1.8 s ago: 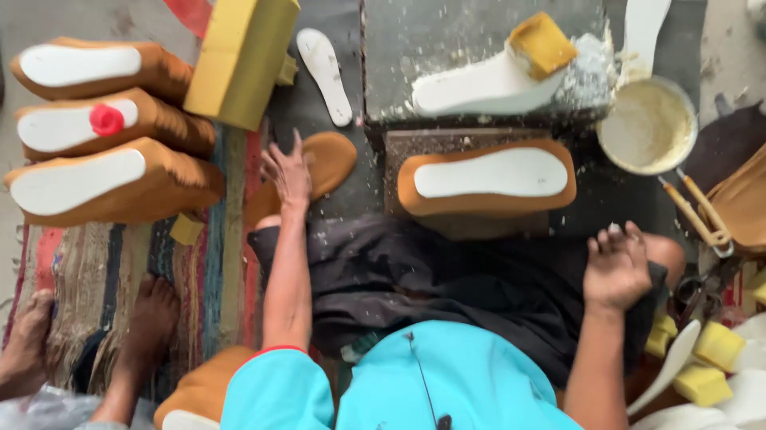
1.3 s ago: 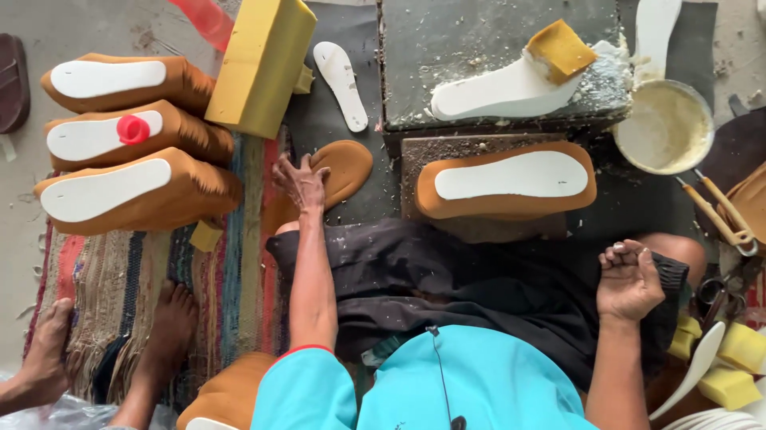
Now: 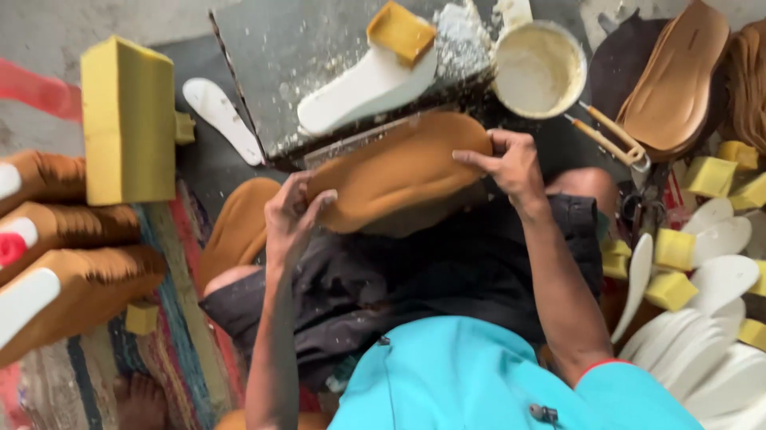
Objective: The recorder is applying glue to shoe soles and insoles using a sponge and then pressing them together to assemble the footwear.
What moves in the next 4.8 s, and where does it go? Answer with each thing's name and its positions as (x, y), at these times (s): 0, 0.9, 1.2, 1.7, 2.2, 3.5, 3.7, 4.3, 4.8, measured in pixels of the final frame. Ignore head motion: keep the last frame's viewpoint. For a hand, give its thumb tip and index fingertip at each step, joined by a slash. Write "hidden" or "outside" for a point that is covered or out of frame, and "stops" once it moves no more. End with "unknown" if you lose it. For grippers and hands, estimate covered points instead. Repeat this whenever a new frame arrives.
yellow glue sponge: (401, 32) (393, 10) (554, 33) (533, 40) outside (341, 75) (398, 61) (394, 37) (394, 37)
tan sole cover: (397, 171) (382, 172) stops
white foam insole: (365, 88) (365, 88) (365, 88) (365, 88) (365, 88) (365, 88) (365, 88) (314, 157) (401, 152)
left hand: (331, 198)/(320, 182) (316, 126)/(302, 107) (308, 122)/(302, 108) (307, 125)/(304, 111) (297, 111)/(303, 96) (299, 124)/(297, 101) (290, 125)/(287, 115) (228, 205)/(214, 187) (329, 185)/(303, 172)
right hand: (459, 154)/(473, 149) (400, 35)/(410, 11) (559, 58)/(573, 20) (533, 59)/(545, 29) (432, 19)/outside (356, 116)/(335, 79) (408, 86)/(402, 65) (425, 107)/(409, 83) (472, 131)/(485, 106)

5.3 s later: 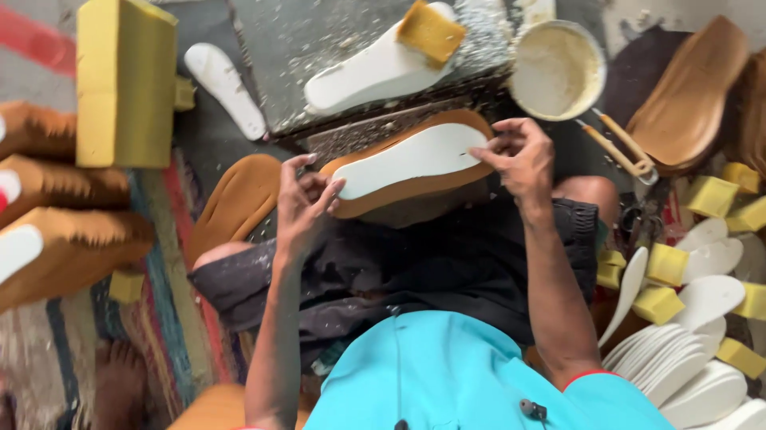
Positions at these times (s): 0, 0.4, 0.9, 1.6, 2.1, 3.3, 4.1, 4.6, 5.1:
yellow glue sponge: (431, 32) (431, 32) (431, 32) (431, 32) (431, 32) (431, 32) (564, 42) (562, 39) outside
tan sole cover: (236, 205) (236, 205) (236, 205) (260, 197) (255, 230) (420, 158) stops
white foam insole: (373, 70) (373, 70) (373, 70) (373, 70) (373, 70) (373, 70) (410, 35) (391, 55) (391, 55)
left hand: (339, 181)/(314, 159) (350, 188)/(328, 171) (349, 191)/(315, 161) (261, 173)/(249, 172) (287, 226)/(299, 210) (320, 152)/(297, 139) (406, 101)/outside (380, 90)/(367, 20) (323, 103)/(338, 89)
right hand: (471, 153)/(493, 129) (471, 162)/(450, 147) (456, 202)/(426, 164) (510, 210)/(513, 195) (374, 251)/(408, 181) (495, 126)/(526, 111) (550, 67)/(574, 37) (545, 62)/(563, 30) (492, 22)/outside

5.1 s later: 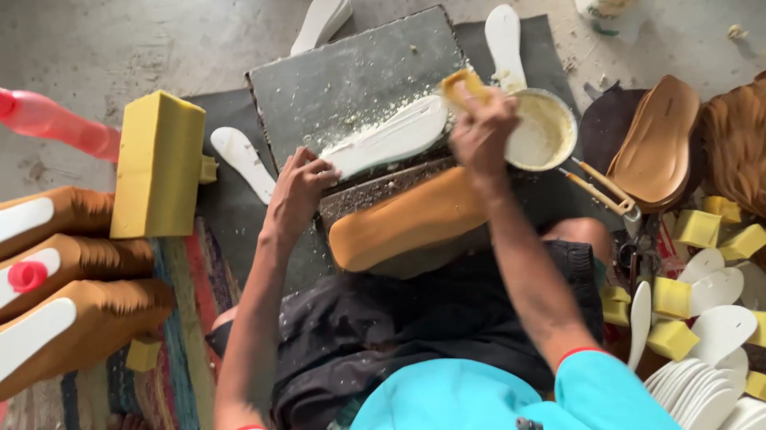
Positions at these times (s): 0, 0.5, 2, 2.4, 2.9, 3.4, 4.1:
yellow glue sponge: (464, 91) (407, 138) (420, 112) (434, 121) stops
white foam insole: (385, 140) (385, 140) (307, 178) (359, 250) (425, 221) (416, 229) (416, 230)
left hand: (327, 187)/(340, 175) (383, 124)/(397, 107) (244, 225)/(237, 212) (277, 290)/(271, 281) (360, 246)/(328, 216) (351, 253)/(327, 231) (359, 253)/(338, 237)
right hand: (470, 110)/(460, 86) (420, 153)/(420, 123) (427, 140)/(429, 107) (430, 196)/(431, 169) (485, 207)/(501, 184) (476, 212)/(497, 191) (465, 240)/(447, 222)

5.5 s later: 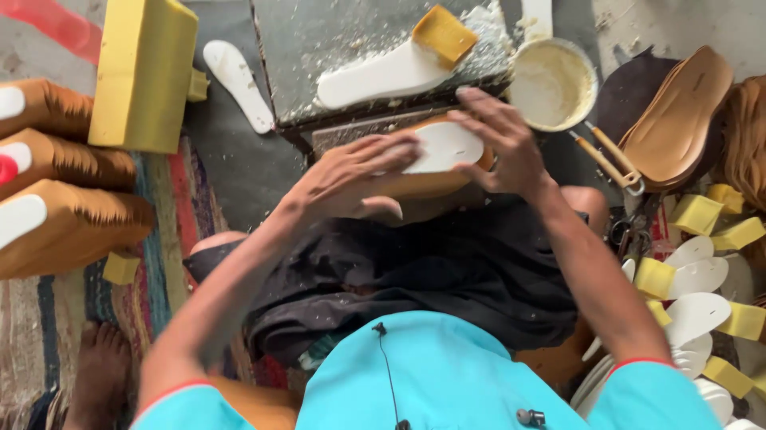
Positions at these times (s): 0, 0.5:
right hand: (451, 164)/(452, 114) (430, 151)/(426, 103)

